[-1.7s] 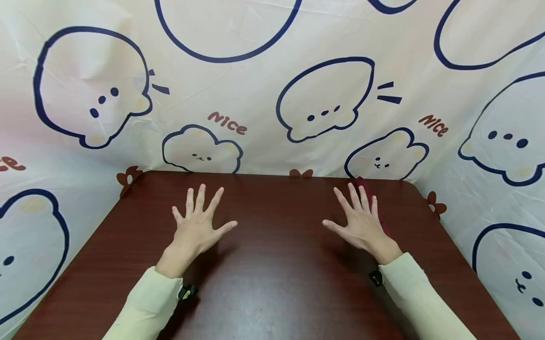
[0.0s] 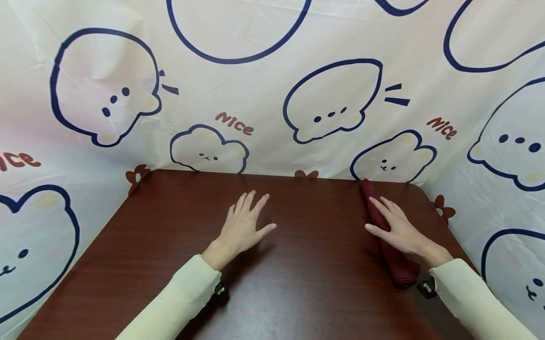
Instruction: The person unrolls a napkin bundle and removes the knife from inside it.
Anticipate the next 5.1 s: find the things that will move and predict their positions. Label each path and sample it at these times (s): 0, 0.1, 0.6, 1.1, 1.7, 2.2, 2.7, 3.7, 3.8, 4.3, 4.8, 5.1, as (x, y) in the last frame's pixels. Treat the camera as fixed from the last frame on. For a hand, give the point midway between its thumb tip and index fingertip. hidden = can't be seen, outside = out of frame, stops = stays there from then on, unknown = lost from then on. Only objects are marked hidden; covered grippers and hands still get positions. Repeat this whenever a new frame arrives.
left hand: (266, 209) (268, 210) (279, 212) (292, 217) (307, 223) (320, 231) (324, 234) (325, 235) (327, 236) (344, 241) (361, 244) (372, 248)
right hand: (363, 212) (365, 213) (372, 214) (381, 219) (386, 223) (389, 231) (389, 231) (403, 263) (403, 265) (403, 268) stops

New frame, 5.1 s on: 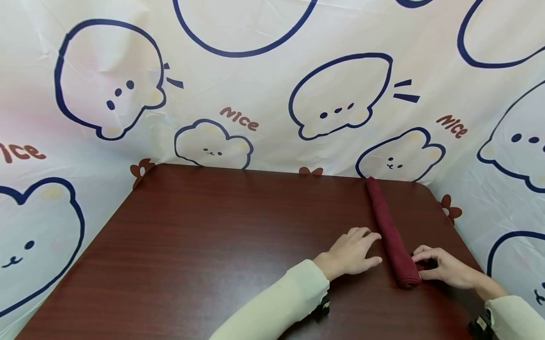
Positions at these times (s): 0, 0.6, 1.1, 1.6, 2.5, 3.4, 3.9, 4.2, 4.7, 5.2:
dark red cloth napkin: (389, 234) (389, 231) (386, 230) (383, 232) (381, 230) (377, 230) (371, 231) stops
left hand: (376, 248) (402, 261) (402, 265) (391, 262) (394, 260) (388, 261) (377, 260) (374, 258) stops

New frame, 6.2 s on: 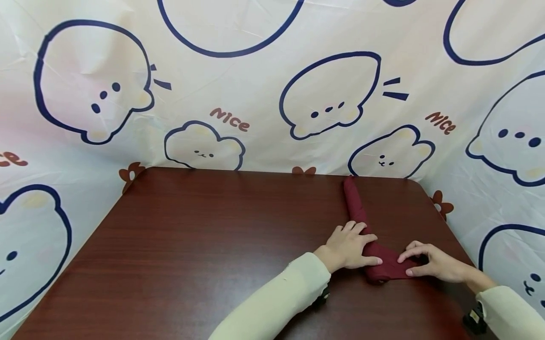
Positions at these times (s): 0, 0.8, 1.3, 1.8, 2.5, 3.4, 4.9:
dark red cloth napkin: (368, 234) (364, 246) (364, 247) (366, 248) (362, 248) (359, 248) (355, 249)
left hand: (375, 250) (357, 249) (358, 247) (365, 248) (357, 248) (348, 247) (335, 242)

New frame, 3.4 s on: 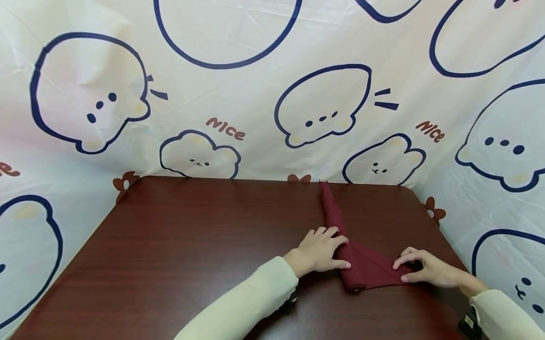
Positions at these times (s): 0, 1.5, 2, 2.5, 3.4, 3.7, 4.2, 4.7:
dark red cloth napkin: (355, 254) (351, 256) (351, 256) (351, 256) (349, 255) (347, 254) (344, 255) (342, 255)
left hand: (344, 253) (331, 249) (339, 243) (344, 252) (337, 252) (332, 251) (325, 250) (320, 250)

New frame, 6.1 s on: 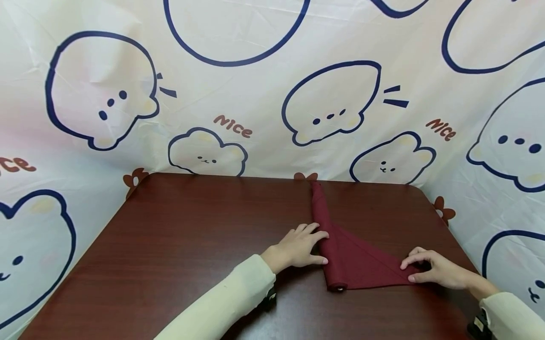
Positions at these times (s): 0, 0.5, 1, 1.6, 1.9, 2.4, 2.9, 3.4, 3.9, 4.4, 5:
left hand: (323, 249) (330, 245) (343, 250) (336, 251) (332, 251) (325, 251) (317, 251) (315, 251) (315, 251) (315, 249) (324, 244)

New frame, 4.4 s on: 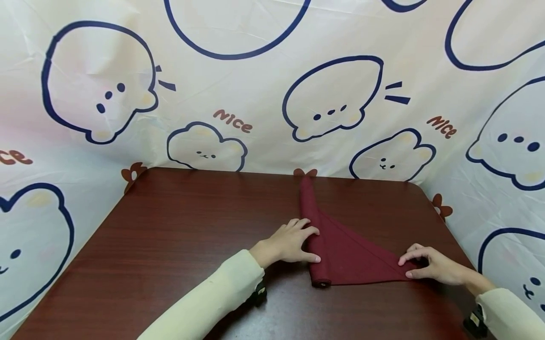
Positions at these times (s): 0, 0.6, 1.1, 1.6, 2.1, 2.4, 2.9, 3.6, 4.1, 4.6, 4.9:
left hand: (314, 246) (323, 241) (329, 246) (325, 247) (320, 246) (316, 247) (307, 246) (296, 246) stops

